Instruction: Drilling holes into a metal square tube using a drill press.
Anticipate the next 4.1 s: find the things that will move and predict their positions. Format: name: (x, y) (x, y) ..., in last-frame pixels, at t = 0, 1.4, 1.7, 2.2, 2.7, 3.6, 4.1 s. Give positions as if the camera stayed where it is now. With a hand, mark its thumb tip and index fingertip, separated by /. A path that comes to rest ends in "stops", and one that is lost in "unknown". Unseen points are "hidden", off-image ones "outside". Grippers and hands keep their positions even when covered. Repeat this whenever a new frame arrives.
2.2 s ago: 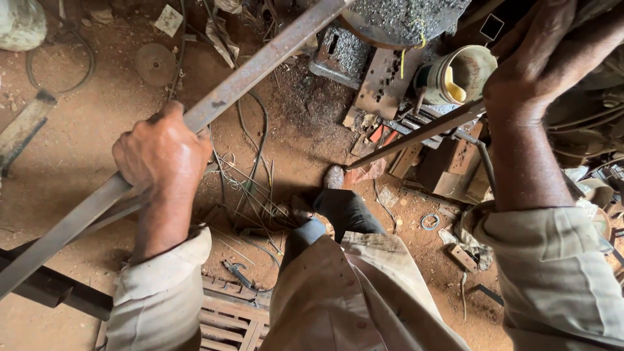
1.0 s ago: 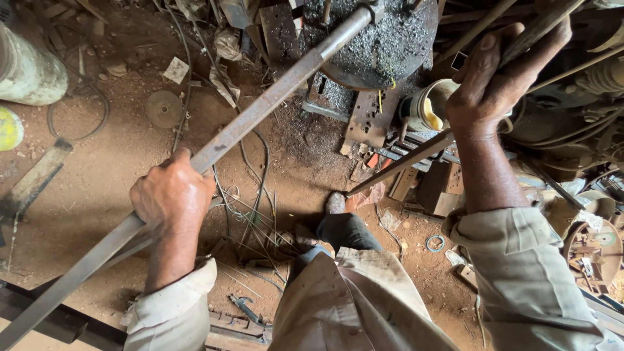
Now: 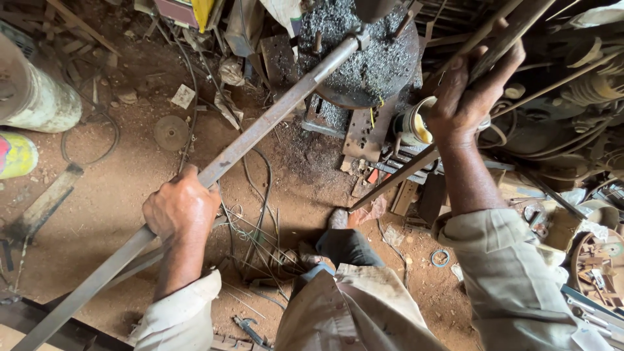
long square metal tube: (182, 200) (175, 206) (182, 209) (181, 205) (178, 202) (197, 180) (198, 182)
spoked drill press feed handle: (507, 39) outside (588, 4) outside outside outside outside
left hand: (214, 187)/(196, 181) (202, 186)/(189, 183) (208, 193)/(195, 188) (202, 189)/(191, 183) (203, 191)/(189, 184) (270, 107)/(264, 111) (273, 106)/(264, 114)
right hand: (460, 62)/(503, 32) outside/(609, 106) outside/(579, 130) outside/(588, 168) outside/(564, 154) outside/(581, 142) (620, 190)/(583, 172)

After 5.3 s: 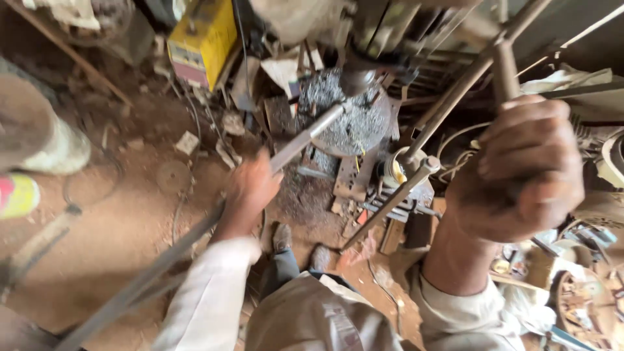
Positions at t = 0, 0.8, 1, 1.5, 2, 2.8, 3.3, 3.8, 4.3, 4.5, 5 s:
long square metal tube: (207, 224) (237, 195) (233, 191) (232, 189) (239, 198) (233, 197) (234, 195) (236, 195) (229, 198) (222, 202) (183, 234)
spoked drill press feed handle: (504, 68) (485, 67) (483, 66) (483, 66) (483, 66) (483, 66) (483, 66) (483, 66) (483, 66) (487, 76) (511, 124)
metal bar with socket end: (392, 202) (392, 202) (392, 202) (389, 188) (430, 221) stops
rusty perforated metal plate: (353, 175) (353, 175) (353, 175) (353, 175) (353, 175) (357, 174) (386, 211) (356, 174) (343, 156) stops
left hand: (280, 175)/(265, 161) (258, 194)/(240, 189) (254, 192)/(236, 181) (249, 196)/(230, 195) (254, 201)/(237, 195) (250, 200)/(232, 183) (252, 195)/(236, 187) (251, 195)/(236, 187) (252, 193)/(236, 186) (253, 190)/(236, 188) (254, 191)/(235, 177)

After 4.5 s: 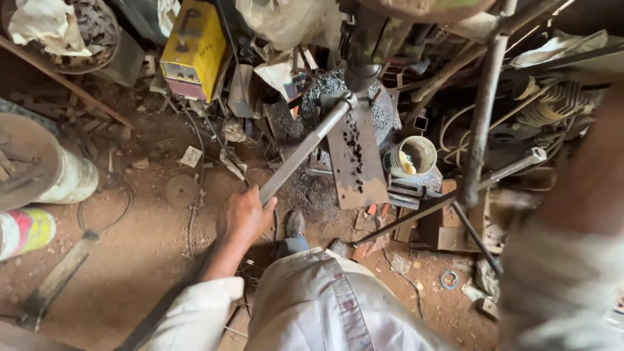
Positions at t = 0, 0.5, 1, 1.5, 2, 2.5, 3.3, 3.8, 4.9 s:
long square metal tube: (246, 216) (214, 265) (231, 278) (282, 254) stops
spoked drill press feed handle: (511, 66) (564, 111) (578, 160) (623, 149) (618, 116) outside outside outside outside
yellow-handled paintbrush: (407, 163) (407, 163) (407, 163) (407, 163) (435, 167) (349, 156) (343, 125) (373, 167) (375, 149)
left hand: (275, 201)/(257, 201) (276, 202)/(256, 190) (285, 210)/(267, 197) (441, 199)/(413, 173) (449, 181)/(444, 176) (349, 191)/(345, 176) (337, 148)/(334, 134) (340, 195)/(338, 179) (364, 165)/(356, 150)

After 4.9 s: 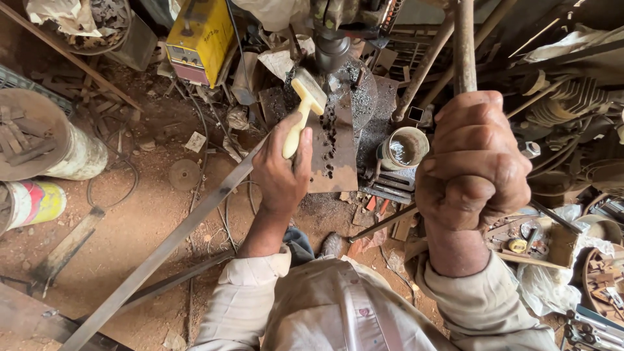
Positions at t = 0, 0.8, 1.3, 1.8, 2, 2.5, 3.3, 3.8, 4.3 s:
long square metal tube: (198, 214) (198, 214) (198, 214) (198, 214) (198, 214) (198, 214) (181, 236) stops
spoked drill press feed handle: (464, 44) (462, 49) (463, 49) (450, 79) (443, 93) (442, 72) (448, 50) (448, 52) (449, 57)
yellow-handled paintbrush: (304, 107) (310, 107) (305, 111) (381, 176) (400, 161) (395, 152) (374, 171) stops
left hand: (305, 130)/(297, 114) (316, 126)/(307, 112) (310, 134)/(302, 121) (387, 193)/(383, 180) (415, 177)/(409, 164) (417, 162)/(406, 150) (245, 200)/(220, 195) (231, 191)/(219, 193) (233, 192)/(220, 192)
right hand: (475, 189)/(437, 162) (462, 173)/(433, 162) (458, 170)/(434, 161) (464, 210)/(435, 174) (464, 216)/(443, 185) (469, 205)/(454, 184) (470, 180)/(446, 166) (482, 172)/(478, 145) (475, 170)/(469, 152)

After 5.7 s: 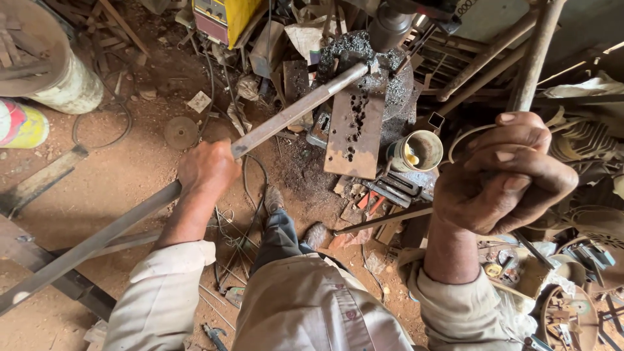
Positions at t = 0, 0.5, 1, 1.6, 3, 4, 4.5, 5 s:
long square metal tube: (187, 183) (188, 182) (188, 179) (187, 181) (187, 181) (182, 181) (160, 183) (157, 174)
spoked drill press feed handle: (534, 54) (537, 59) (540, 60) (537, 59) (536, 64) (519, 77) (470, 104) (441, 119)
left hand: (237, 163)/(228, 159) (237, 163)/(229, 156) (237, 164)/(228, 157) (239, 164)/(228, 156) (237, 160)/(226, 147) (235, 156)/(227, 152) (224, 144)/(218, 141) (225, 134)/(224, 131)
right hand: (525, 182)/(515, 161) (518, 187)/(506, 163) (516, 191)/(509, 171) (509, 193)/(499, 173) (492, 189)/(487, 174) (470, 157)/(458, 145) unknown

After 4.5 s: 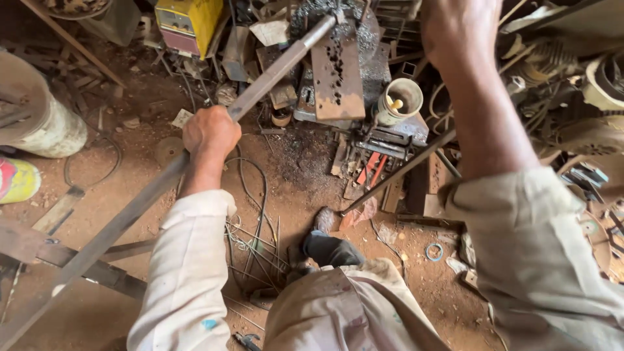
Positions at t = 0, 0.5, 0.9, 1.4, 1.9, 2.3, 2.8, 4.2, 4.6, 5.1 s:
long square metal tube: (180, 166) (176, 157) (176, 156) (175, 156) (176, 156) (176, 155) (175, 152) (187, 146) stops
spoked drill press feed handle: outside (431, 34) (436, 35) (437, 36) (435, 37) (434, 39) (430, 39) (456, 30) stops
left hand: (231, 123)/(225, 122) (230, 114)/(228, 112) (232, 112)/(229, 110) (235, 115)/(228, 112) (236, 116)/(229, 112) (237, 118)/(227, 115) (236, 115)/(228, 111) (274, 70)/(271, 76) stops

